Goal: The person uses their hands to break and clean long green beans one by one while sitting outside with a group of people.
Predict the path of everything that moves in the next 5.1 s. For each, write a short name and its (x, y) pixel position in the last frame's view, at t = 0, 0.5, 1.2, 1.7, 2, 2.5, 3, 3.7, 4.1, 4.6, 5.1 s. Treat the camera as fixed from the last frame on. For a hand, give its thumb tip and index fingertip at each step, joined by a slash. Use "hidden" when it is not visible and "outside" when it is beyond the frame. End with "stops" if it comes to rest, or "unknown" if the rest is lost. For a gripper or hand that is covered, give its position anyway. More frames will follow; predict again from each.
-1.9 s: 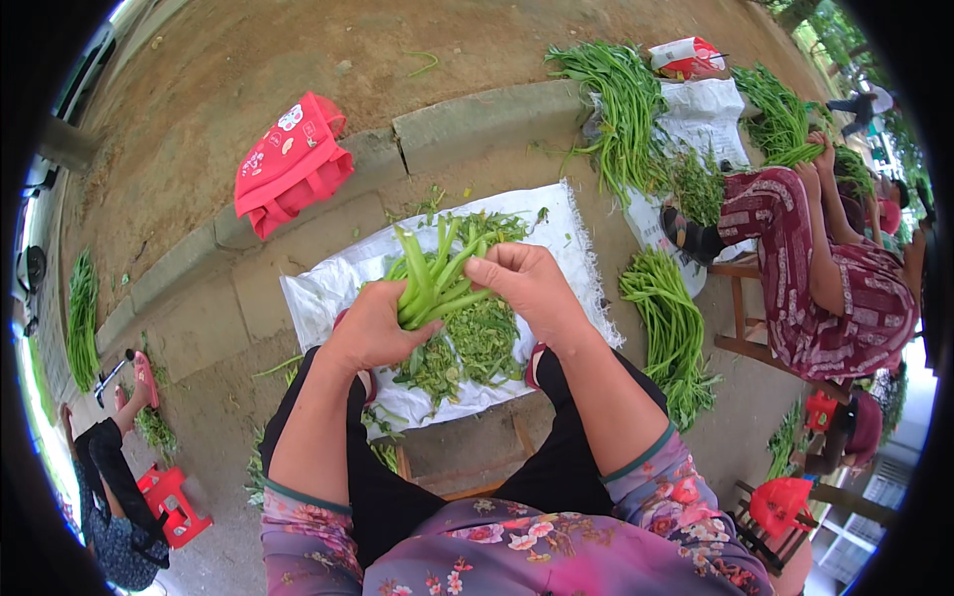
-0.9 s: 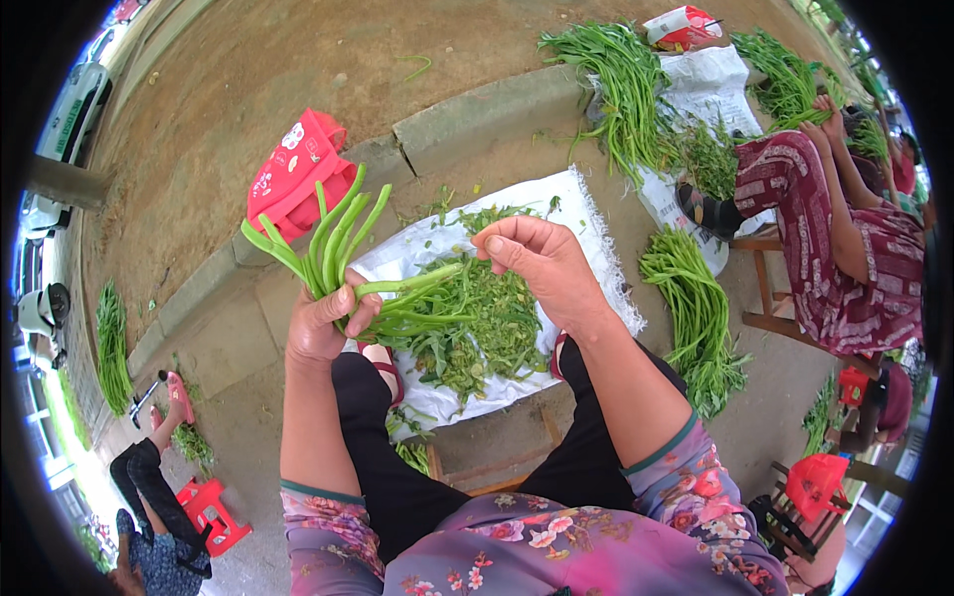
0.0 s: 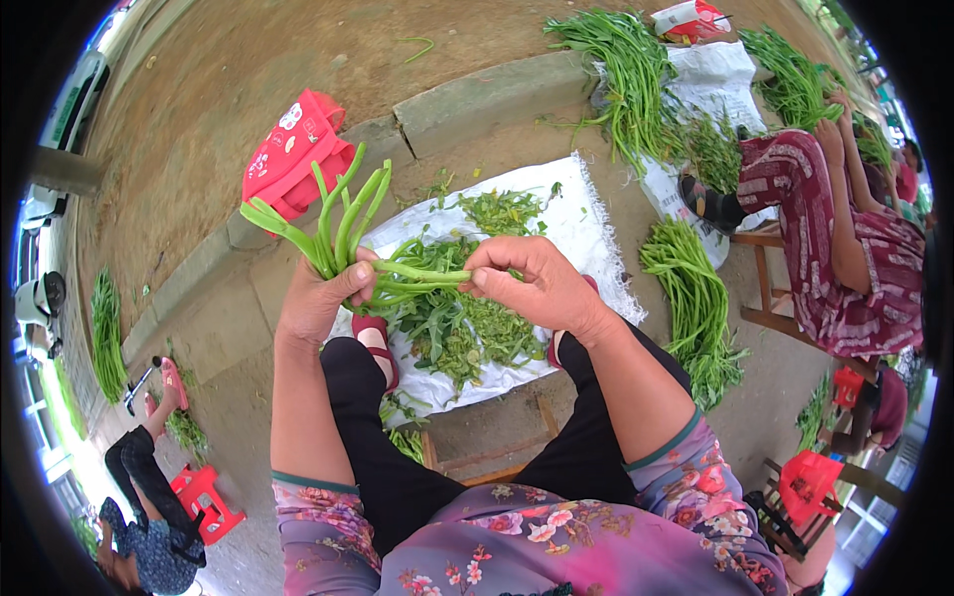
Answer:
bunch of long green vegetable stalks: (334, 259) (346, 269) (343, 267) (347, 266) (352, 278) (326, 331) (341, 289) (314, 265) (331, 278) (331, 271) (337, 269)
left hand: (368, 267)/(369, 259) (388, 292)/(380, 273) (379, 280)/(374, 273) (382, 282)/(377, 270) (387, 296)/(383, 282) (386, 368)/(366, 356) (387, 306)/(369, 302) (337, 285)/(339, 274) (358, 303)/(354, 285) (363, 295)/(362, 280) (368, 293)/(366, 276)
right hand: (481, 277)/(473, 282) (484, 257)/(478, 268) (488, 278)/(488, 281) (495, 315)/(498, 318) (502, 341)/(499, 347) (483, 332)/(488, 338) (504, 253)/(514, 255) (490, 264)/(478, 249) (468, 308)/(459, 304) (467, 314)/(468, 310) (475, 306)/(475, 309)

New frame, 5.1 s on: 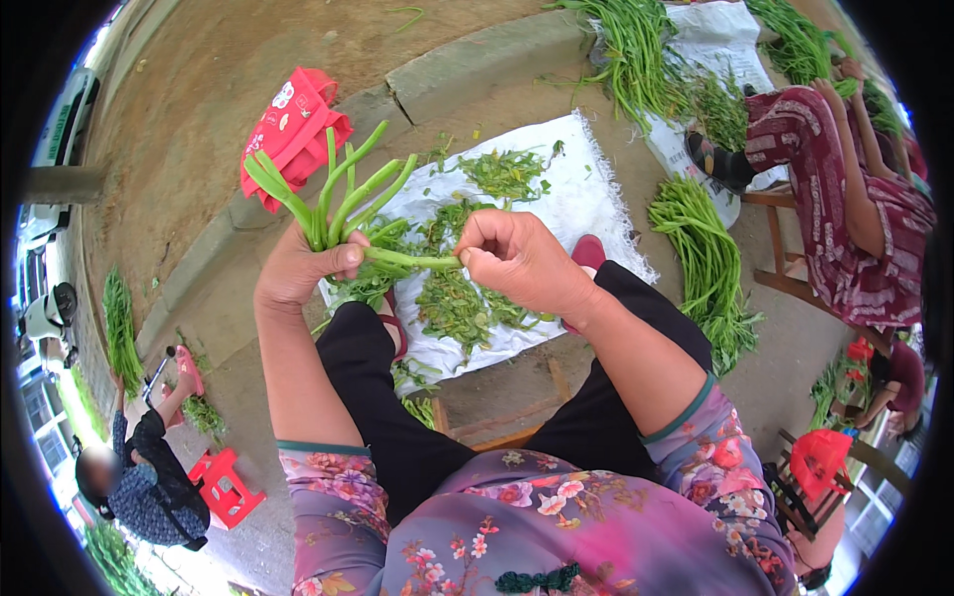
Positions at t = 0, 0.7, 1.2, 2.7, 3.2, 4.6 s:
bunch of long green vegetable stalks: (326, 232) (318, 228) (329, 238) (324, 232) (355, 231) (332, 217)
left hand: (359, 254)/(358, 239) (354, 249)/(349, 230) (364, 264)/(357, 236) (341, 245)/(334, 225) (385, 252)/(375, 231) (367, 221)/(366, 214)
right hand: (467, 261)/(468, 264) (503, 197)/(494, 207) (486, 231)/(481, 223) (458, 239)/(472, 234) (478, 212)/(490, 215) (529, 176)/(536, 179)

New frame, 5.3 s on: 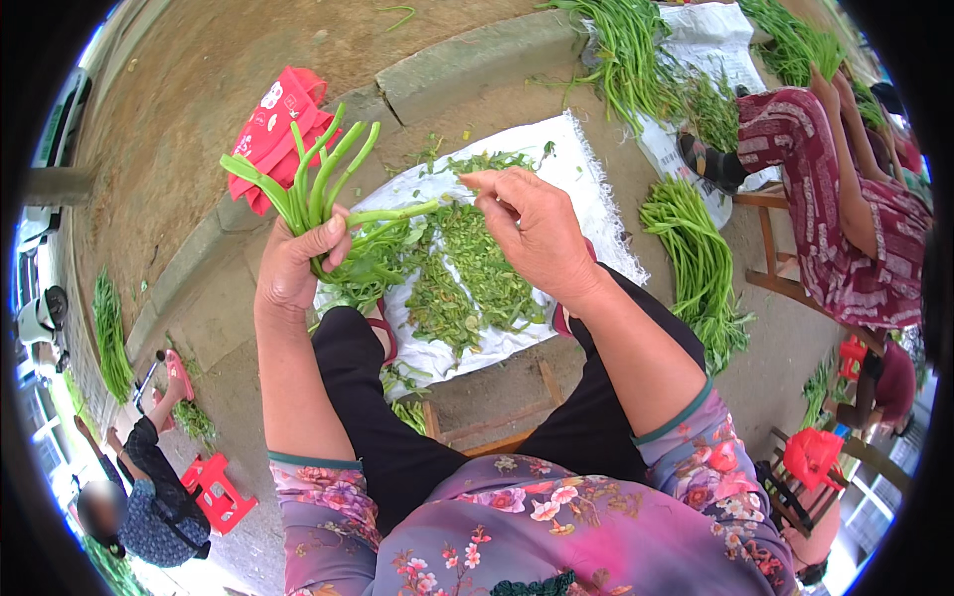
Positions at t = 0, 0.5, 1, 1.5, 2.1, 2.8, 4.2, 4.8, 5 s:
bunch of long green vegetable stalks: (310, 216) (330, 216) (331, 221) (334, 220) (329, 223) (327, 223) (323, 233) (336, 222) (337, 227)
left hand: (340, 219)/(342, 212) (361, 223)/(363, 215) (364, 225)/(364, 221) (371, 228)/(369, 230) (368, 231)/(365, 227) (363, 229)/(362, 224) (359, 245)/(355, 236) (374, 228)/(369, 222) (380, 236)/(374, 230)
right hand: (487, 202)/(478, 191) (473, 221)/(462, 203) (474, 239)/(461, 224) (476, 245)/(478, 240) (474, 247)/(472, 242) (458, 224)/(451, 234) (485, 233)/(472, 221) (479, 237)/(473, 231) (485, 240)/(479, 233)

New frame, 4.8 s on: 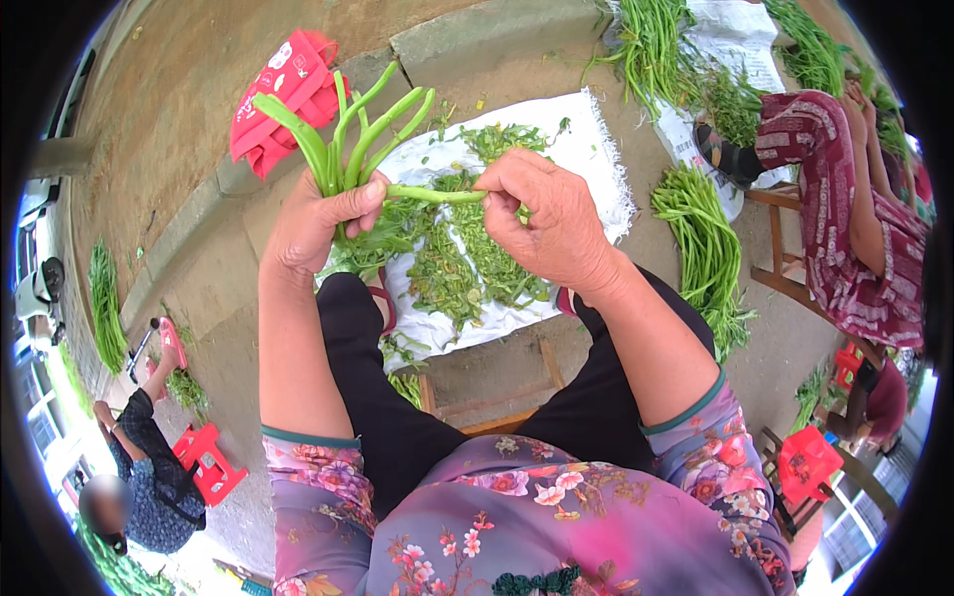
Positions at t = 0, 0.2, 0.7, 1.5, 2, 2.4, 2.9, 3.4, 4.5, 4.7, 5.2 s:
bunch of long green vegetable stalks: (343, 179) (345, 184) (338, 185) (351, 164) (358, 162) (356, 168) (357, 166) (333, 163) (346, 182) (349, 184) (355, 180)
left hand: (384, 187)/(379, 181) (390, 195)/(383, 190) (381, 196)/(372, 193) (390, 168)/(383, 172) (404, 168)/(395, 173) (403, 174)/(394, 181) (402, 172)/(392, 183) (374, 164)/(367, 170) (385, 194)/(376, 188) (390, 199)/(381, 189) (394, 191)/(388, 188)
right hand: (497, 202)/(492, 195) (503, 206)/(498, 198) (510, 208)/(517, 202) (506, 174)/(499, 147) (504, 174)/(510, 171) (503, 186)/(516, 189) (511, 189)/(516, 189) (522, 154)/(528, 167) (486, 203)/(478, 192) (488, 215)/(489, 207) (491, 223)/(497, 222)

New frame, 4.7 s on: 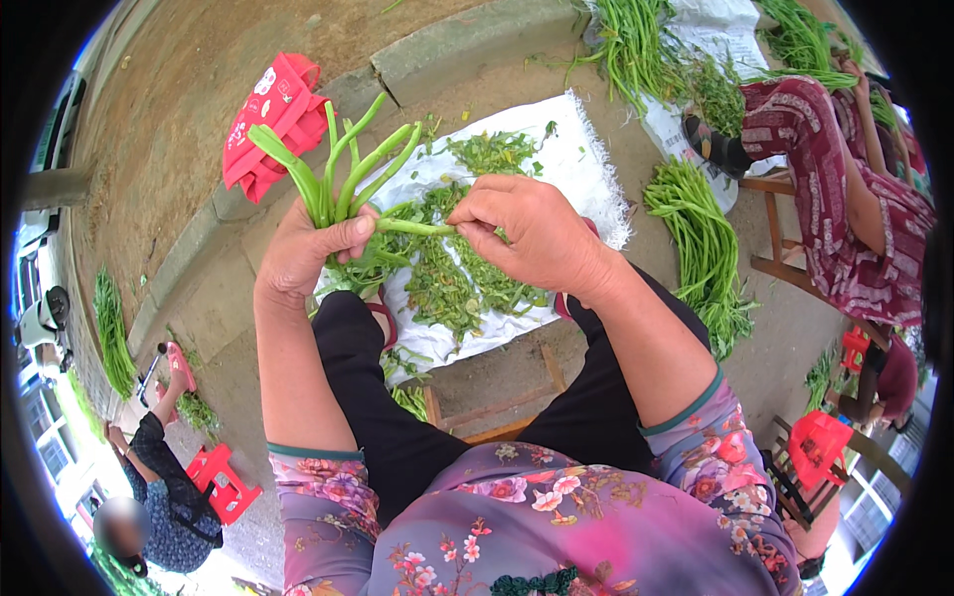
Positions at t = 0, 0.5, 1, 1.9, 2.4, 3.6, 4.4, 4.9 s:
left hand: (373, 223)/(365, 213) (376, 215)/(372, 211) (363, 196)/(363, 197) (369, 240)/(365, 218) (377, 232)/(374, 215) (364, 216)/(359, 205) (367, 218)/(361, 212) (370, 235)/(362, 221)
right hand: (469, 231)/(469, 224) (472, 239)/(477, 238) (483, 174)/(488, 185) (462, 214)/(452, 218) (464, 227)/(468, 237) (464, 229)/(461, 224) (459, 241)/(467, 240) (466, 254)/(479, 246)

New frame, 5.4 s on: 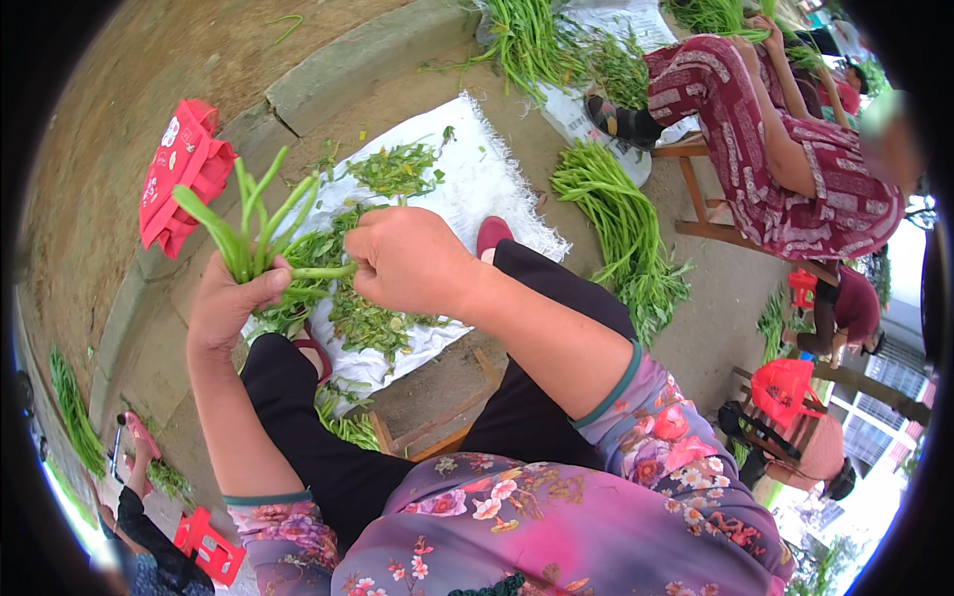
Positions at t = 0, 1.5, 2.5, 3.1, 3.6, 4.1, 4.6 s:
bunch of long green vegetable stalks: (250, 265) (232, 246) (236, 253) (228, 252) (220, 252) (229, 260) (238, 255)
left hand: (286, 275)/(279, 267) (270, 244)/(267, 254) (277, 249)/(278, 254) (268, 244)/(269, 249) (252, 250)/(254, 249) (265, 265)/(264, 259) (277, 258)/(276, 247)
right hand: (367, 267)/(376, 262) (356, 244)/(351, 237) (359, 255)/(358, 251) (355, 229)/(352, 233) (358, 216)/(356, 215) (352, 255)/(344, 250) (353, 244)/(362, 250)

